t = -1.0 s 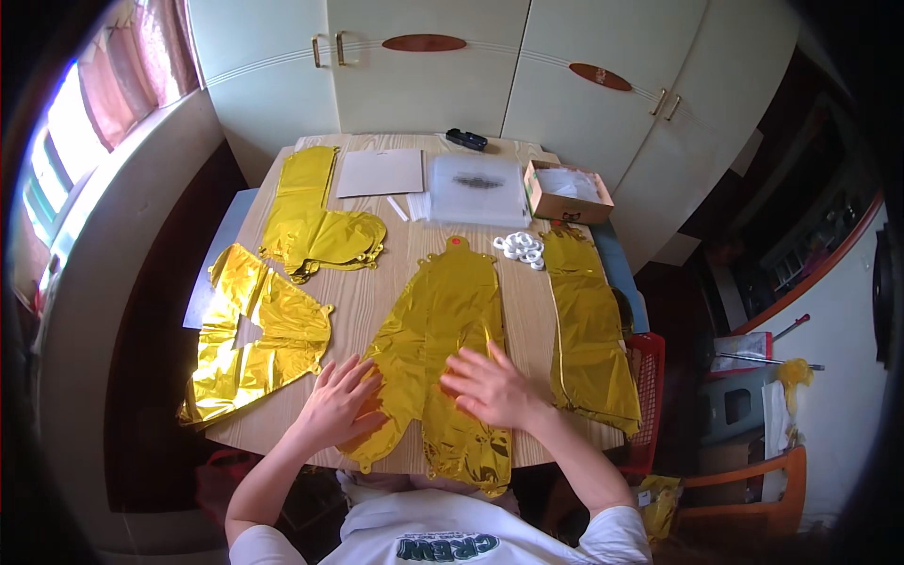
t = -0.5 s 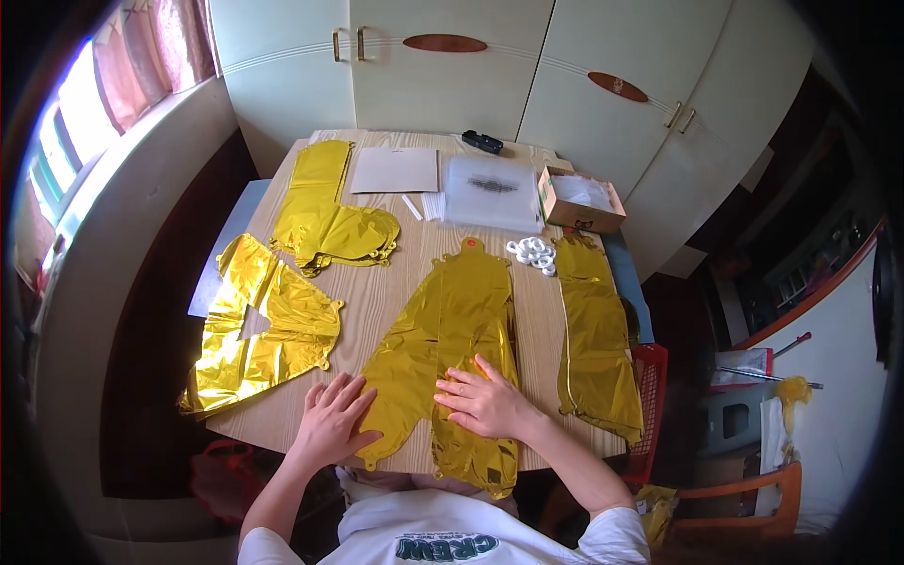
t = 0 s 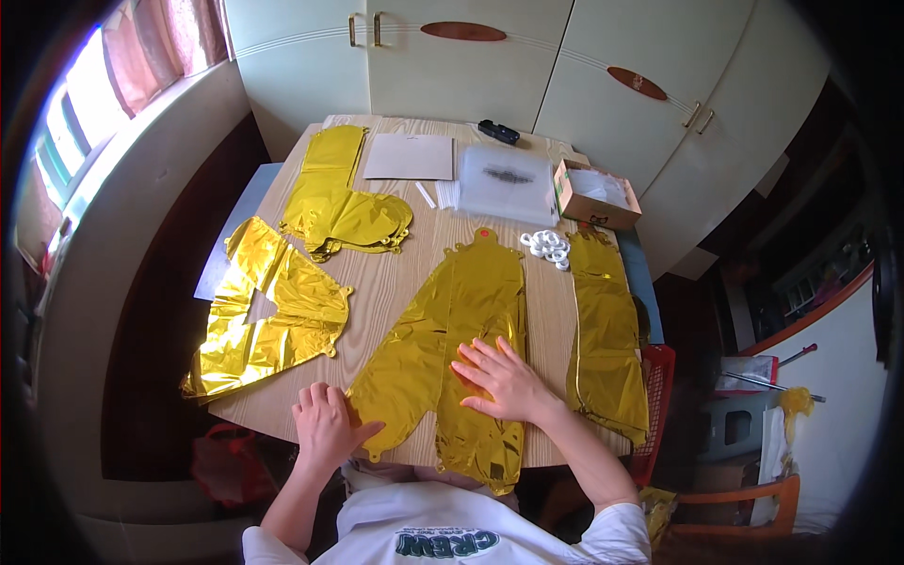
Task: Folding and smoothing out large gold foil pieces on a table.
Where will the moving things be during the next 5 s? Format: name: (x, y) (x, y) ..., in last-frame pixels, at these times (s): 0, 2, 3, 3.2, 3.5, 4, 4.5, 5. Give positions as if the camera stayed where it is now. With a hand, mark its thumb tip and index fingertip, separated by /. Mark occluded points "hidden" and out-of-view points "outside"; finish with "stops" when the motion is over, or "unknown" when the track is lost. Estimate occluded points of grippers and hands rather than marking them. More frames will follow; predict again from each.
left hand: (372, 422)/(341, 400) (454, 427)/(442, 427) (424, 415)/(416, 413) (424, 414)/(415, 412) (450, 419)/(440, 417) (440, 375)/(439, 344) (434, 346)/(432, 287) (432, 331)/(423, 271)
right hand: (464, 400)/(458, 360) (438, 315)/(428, 291) (433, 329)/(439, 294) (433, 331)/(439, 296) (445, 318)/(451, 293) (463, 361)/(464, 351) (464, 367)/(458, 363) (470, 366)/(464, 365)

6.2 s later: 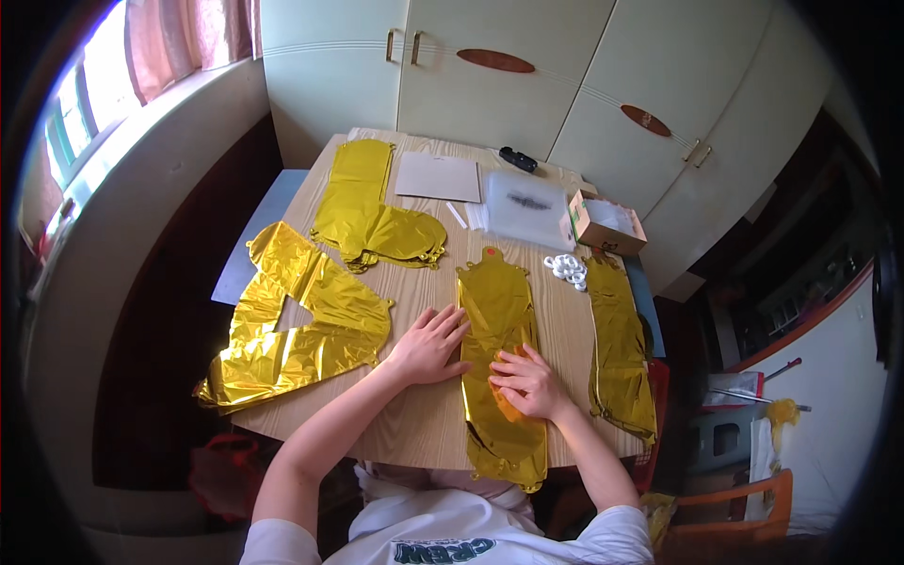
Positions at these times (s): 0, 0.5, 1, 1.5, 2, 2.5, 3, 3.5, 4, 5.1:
left hand: (470, 364)/(468, 318) (472, 363)/(470, 315) (467, 413)/(479, 348) (469, 408)/(481, 349) (467, 418)/(484, 351) (472, 415)/(476, 343) (469, 388)/(463, 312) (476, 348)/(453, 291) (464, 346)/(448, 277) (465, 333)/(446, 280)
right hand: (504, 387)/(493, 380) (502, 387)/(492, 378) (493, 400)/(490, 380) (495, 399)/(494, 384) (496, 396)/(495, 384) (495, 397)/(494, 385) (493, 397)/(491, 384) (493, 401)/(491, 384) (491, 406)/(491, 382) (513, 352)/(508, 330)

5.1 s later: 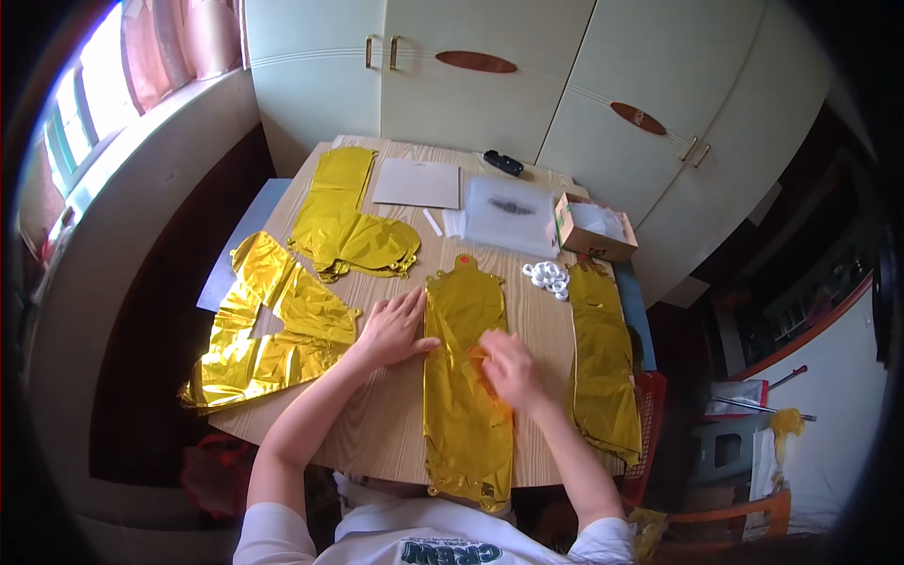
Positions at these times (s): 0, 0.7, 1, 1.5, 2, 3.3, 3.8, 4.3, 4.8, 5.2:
left hand: (439, 344)/(421, 290) (440, 348)/(426, 300) (441, 347)/(426, 300) (439, 349)/(433, 304) (439, 352)/(434, 305) (435, 364)/(437, 339) (425, 362)/(426, 346) (439, 330)/(430, 292) (454, 378)/(449, 319) unknown
right hand: (485, 365)/(481, 342) (497, 311)/(495, 299) (495, 310)/(493, 298) (496, 315)/(494, 297) (442, 441)/(429, 415) (440, 450)/(421, 430) (440, 452)/(419, 433) (441, 453)/(417, 434) (476, 389)/(469, 364) (498, 363)/(502, 336)

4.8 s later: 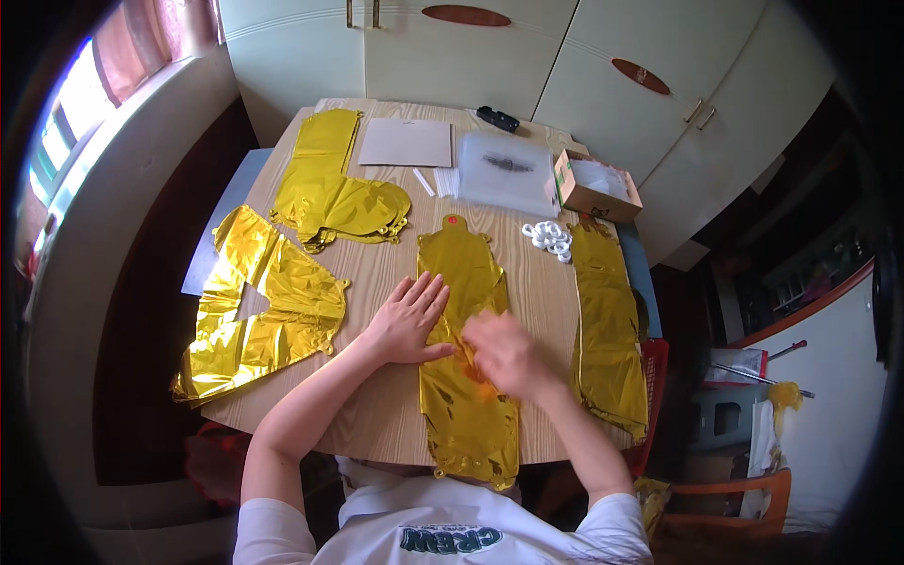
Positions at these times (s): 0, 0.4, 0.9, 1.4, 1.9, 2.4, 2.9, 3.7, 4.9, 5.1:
right hand: (475, 360)/(466, 334) (496, 331)/(500, 302) (491, 336)/(493, 304) unknown

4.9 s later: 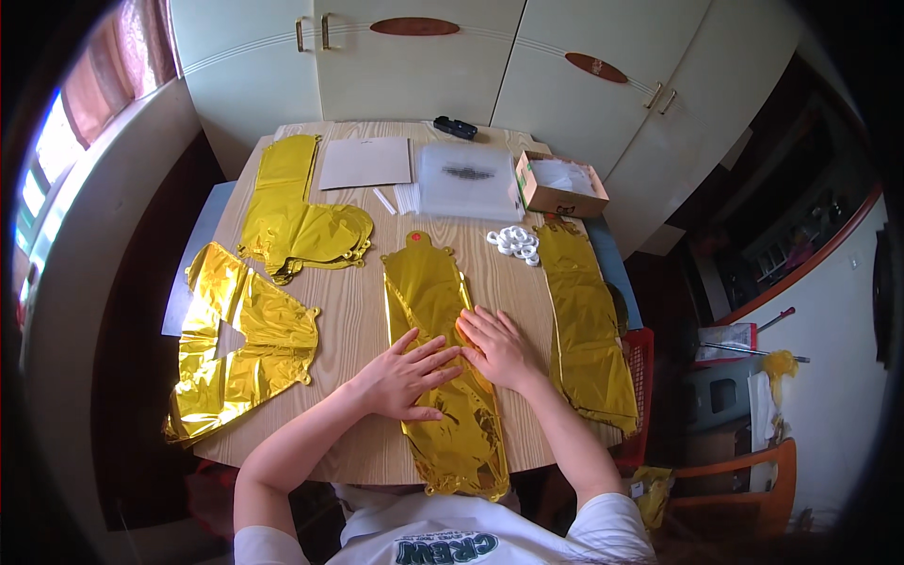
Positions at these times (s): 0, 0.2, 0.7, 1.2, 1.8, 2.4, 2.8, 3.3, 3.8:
left hand: (443, 416)/(460, 365) (442, 416)/(459, 366) (441, 416)/(459, 366) (441, 417)/(459, 366) (440, 416)/(459, 366) (457, 403)/(466, 358) (466, 365)/(479, 346) (466, 360)/(479, 341) (459, 341)/(466, 315)
right hand: (463, 348)/(462, 318) (464, 346)/(462, 317) (479, 376)/(469, 299) (464, 344)/(468, 289) (477, 379)/(469, 310) (485, 400)/(467, 307) (484, 396)/(473, 306) (475, 411)/(476, 387) (473, 413)/(475, 387)

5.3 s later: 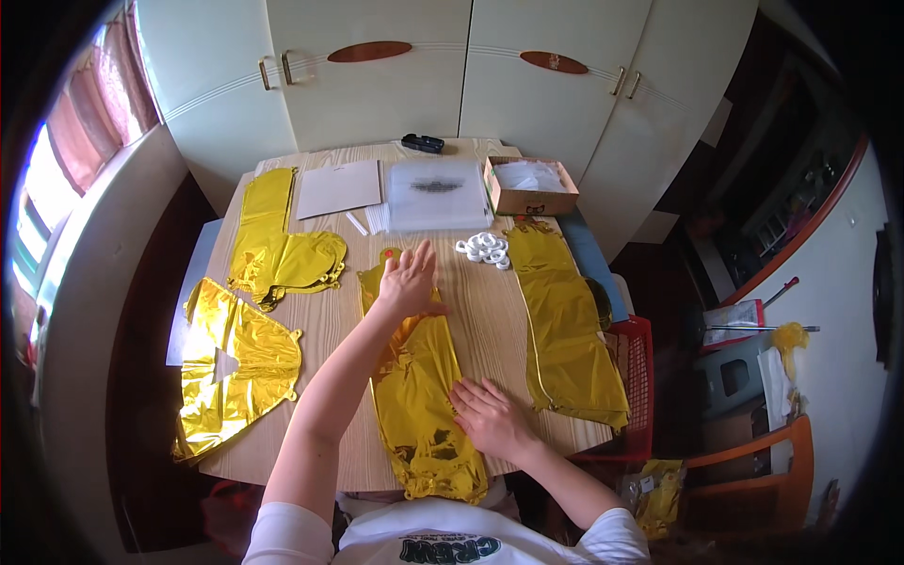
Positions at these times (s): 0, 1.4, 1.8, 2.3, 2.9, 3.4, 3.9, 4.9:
right hand: (457, 418)/(455, 395) (404, 289)/(398, 275) (415, 270)/(412, 261) (419, 273)/(416, 259) (453, 502)/(441, 489) (474, 492)/(466, 487) stops

